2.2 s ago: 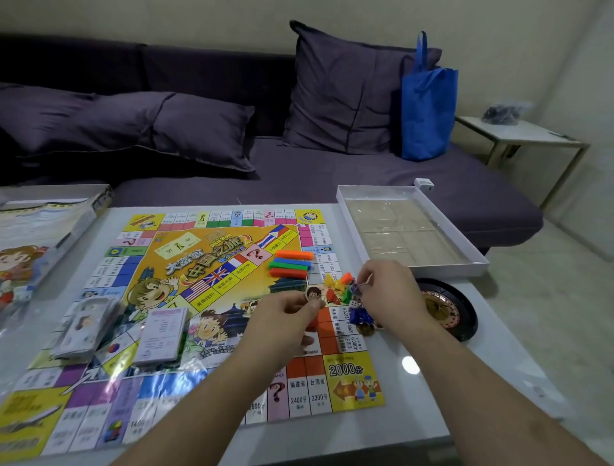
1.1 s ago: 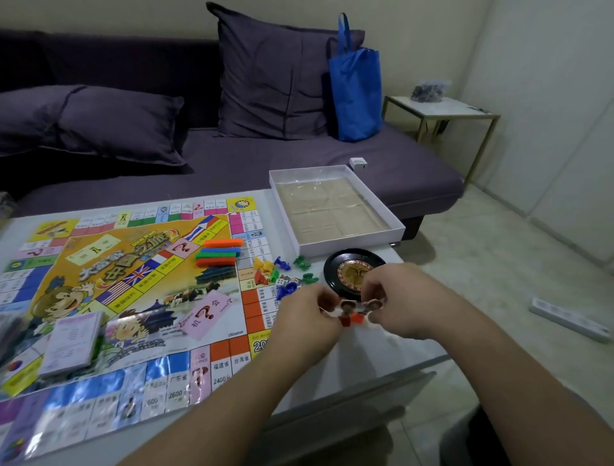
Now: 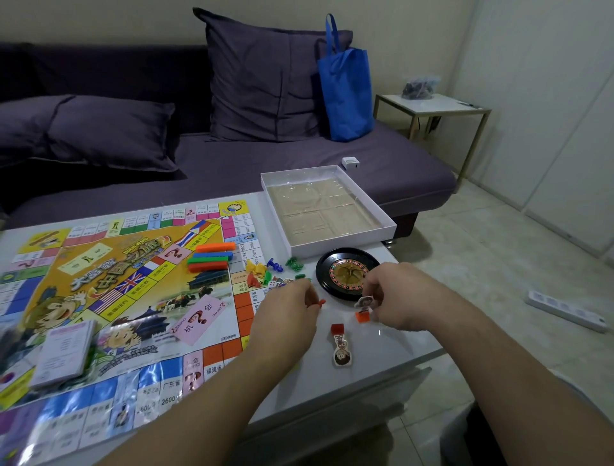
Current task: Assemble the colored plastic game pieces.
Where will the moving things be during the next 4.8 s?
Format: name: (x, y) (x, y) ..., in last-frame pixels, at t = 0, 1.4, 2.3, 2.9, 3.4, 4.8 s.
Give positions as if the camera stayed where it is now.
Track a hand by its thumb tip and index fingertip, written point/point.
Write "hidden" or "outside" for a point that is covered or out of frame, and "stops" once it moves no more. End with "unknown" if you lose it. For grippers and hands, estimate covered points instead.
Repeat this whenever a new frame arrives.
character standee with red base: (341, 346) hidden (338, 328) (344, 334) (340, 297) hidden
red pawn: (320, 303) hidden hidden hidden hidden (299, 320)
left hand: (315, 298)/(317, 293) (347, 347)/(356, 313) (346, 329)/(344, 304) (329, 326)/(342, 313) (343, 303)/(345, 297) (261, 285)/(273, 264)
right hand: (375, 313)/(369, 305) (377, 289)/(368, 292) (369, 297)/(361, 297) (367, 296)/(365, 293) (375, 295)/(371, 296) (311, 286)/(304, 278)

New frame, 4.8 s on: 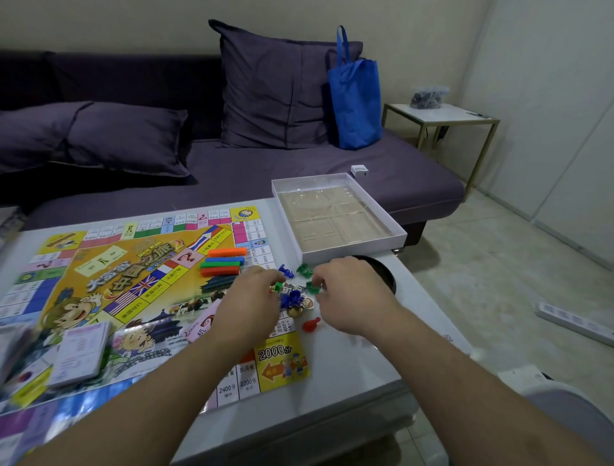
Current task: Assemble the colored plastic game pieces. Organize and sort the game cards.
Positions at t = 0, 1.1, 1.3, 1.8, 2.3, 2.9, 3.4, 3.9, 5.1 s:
character standee with green base: (280, 287) (291, 281) (293, 279) (285, 271) (344, 262) (408, 307) (402, 311) (395, 317) (399, 310)
character standee with blue base: (297, 297) (298, 294) (300, 293) (301, 294) (393, 266) (428, 312) (418, 315) stops
left hand: (273, 291)/(285, 270) (283, 287)/(291, 276) (281, 279)/(285, 275) (278, 277)/(278, 271) (341, 265)/(341, 254) (398, 306)/(404, 300) (394, 311)/(399, 304) (387, 308)/(384, 293) (398, 316)/(396, 299)
right hand: (323, 293)/(316, 285) (304, 299)/(301, 278) (310, 305)/(307, 285) (313, 293)/(305, 284) (398, 257)/(400, 252) (426, 300)/(424, 301) (423, 308)/(417, 304) (424, 307)/(414, 308) (428, 317)/(418, 313)

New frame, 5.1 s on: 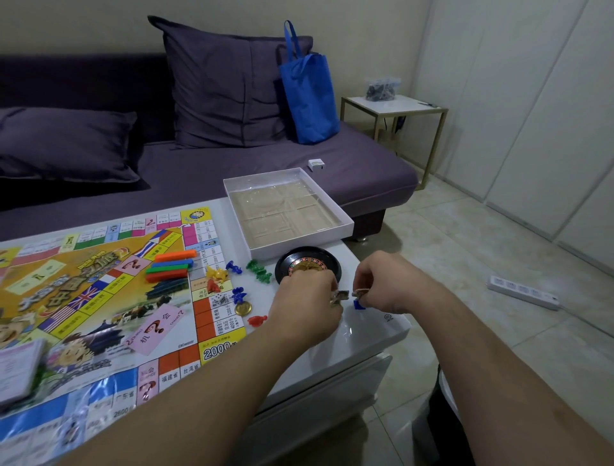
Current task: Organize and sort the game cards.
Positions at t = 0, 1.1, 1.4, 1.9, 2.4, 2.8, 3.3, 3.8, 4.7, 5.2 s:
character standee with green base: (340, 296) hidden hidden (327, 307) stops
blue pawn: (238, 295) (238, 295) (240, 301) (247, 286) (264, 305) stops
blue pawn: (233, 267) (233, 267) (233, 267) hidden hidden hidden (232, 269) (237, 278) (248, 288) (248, 288)
green pawn: (263, 276) (263, 276) (260, 282) (266, 285) (272, 289) (273, 298) (276, 303) stops
left hand: (339, 301)/(337, 285) (231, 289)/(240, 270) (235, 289)/(246, 282) (242, 273)/(249, 269) (266, 293)/(265, 291) (260, 297)/(264, 289) (217, 278)/(230, 258) (228, 273)/(236, 266) (226, 282)/(239, 268) (251, 306)/(245, 297)
right hand: (368, 300)/(358, 297) (283, 275)/(267, 267) (263, 277)/(254, 277) (267, 263)/(263, 259) (277, 286)/(266, 283) (281, 289)/(271, 285) (279, 273)/(267, 269) (255, 278)/(246, 271) (270, 276)/(258, 271) (277, 261)/(264, 258)

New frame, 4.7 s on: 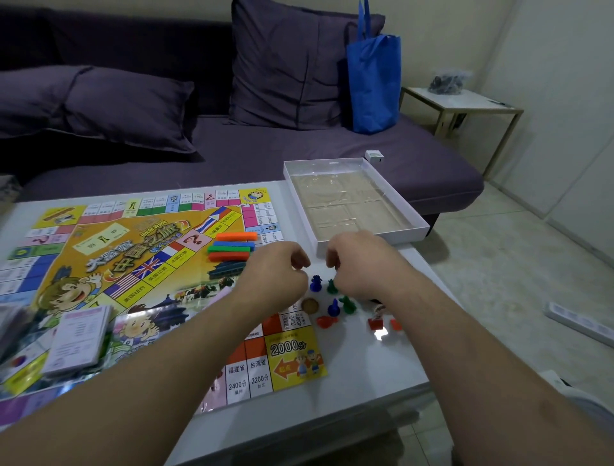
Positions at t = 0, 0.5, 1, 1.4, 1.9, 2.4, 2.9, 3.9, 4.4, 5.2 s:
gold coin: (310, 306) (311, 307) (320, 259) (327, 268) stops
yellow pawn: (279, 262) (279, 262) (279, 262) (279, 262) (279, 262) (283, 267) (313, 244) (345, 341) stops
yellow pawn: hidden hidden hidden hidden hidden hidden hidden hidden (337, 281) (382, 357)
red pawn: hidden hidden hidden hidden (277, 278) hidden hidden (312, 294) (325, 292) hidden
left hand: (295, 274)/(309, 260) (320, 304)/(312, 293) (320, 253)/(317, 251) (320, 254)/(318, 251) (271, 257)/(285, 241) (278, 263)/(282, 255) (304, 248)/(306, 243) (312, 290)/(320, 279) (322, 292)/(336, 283) (349, 344)/(337, 337)
right hand: (346, 274)/(331, 267) (357, 259)/(342, 254) (364, 247)/(354, 244) (358, 250)/(349, 243) (353, 253)/(336, 249) (337, 259)/(321, 251) (311, 252)/(307, 236) (344, 301)/(339, 291) (338, 290)/(338, 279) (391, 360)/(370, 348)

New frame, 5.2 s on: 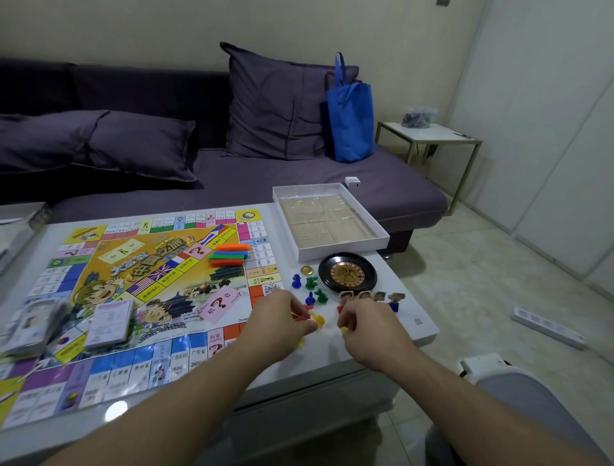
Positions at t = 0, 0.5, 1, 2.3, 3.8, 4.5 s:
stack of game cards with white top card: (109, 324) (109, 324) (109, 324) (120, 325) (146, 266) (164, 256)
left hand: (317, 319)/(310, 315) (332, 329)/(333, 320) (307, 322)/(315, 311) (76, 329)/(89, 309) (107, 266)/(120, 261) (105, 264)/(115, 262)
right hand: (350, 331)/(335, 324) (349, 325)/(342, 321) (349, 318)/(345, 315) (115, 338)/(115, 304) (138, 268)/(134, 260) (150, 258)/(145, 255)

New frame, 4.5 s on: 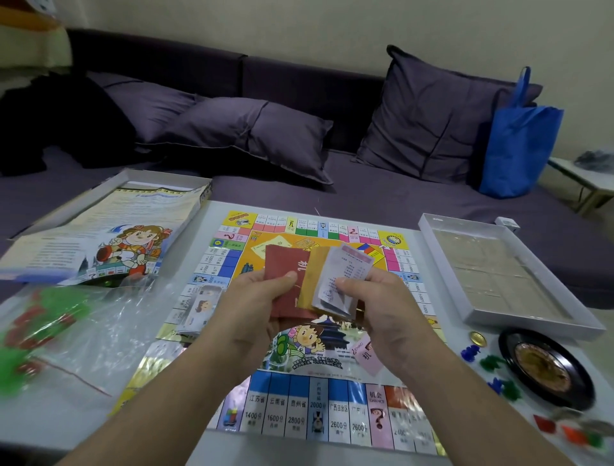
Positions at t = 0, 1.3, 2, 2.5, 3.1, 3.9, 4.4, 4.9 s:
stack of game cards with white top card: (341, 281) (352, 277) (360, 274) (349, 281) (355, 273) (357, 266) (310, 305) (339, 288)
bunch of red game cards: (287, 279) (281, 285) (286, 282) (284, 285) (279, 281) (273, 285) (267, 283) (269, 278)
left hand: (297, 279)/(301, 277) (301, 288)/(292, 284) (291, 284)/(291, 282) (302, 290)/(297, 286) (302, 297)/(293, 285) (281, 291)/(285, 290) (289, 297)/(283, 296) (295, 287)/(287, 285)
right hand: (336, 283)/(330, 277) (348, 275)/(340, 262) (356, 276)/(350, 263) (346, 281)/(339, 267) (352, 277)/(344, 268) (358, 272)/(347, 254) (319, 307)/(298, 291) (332, 292)/(327, 287)

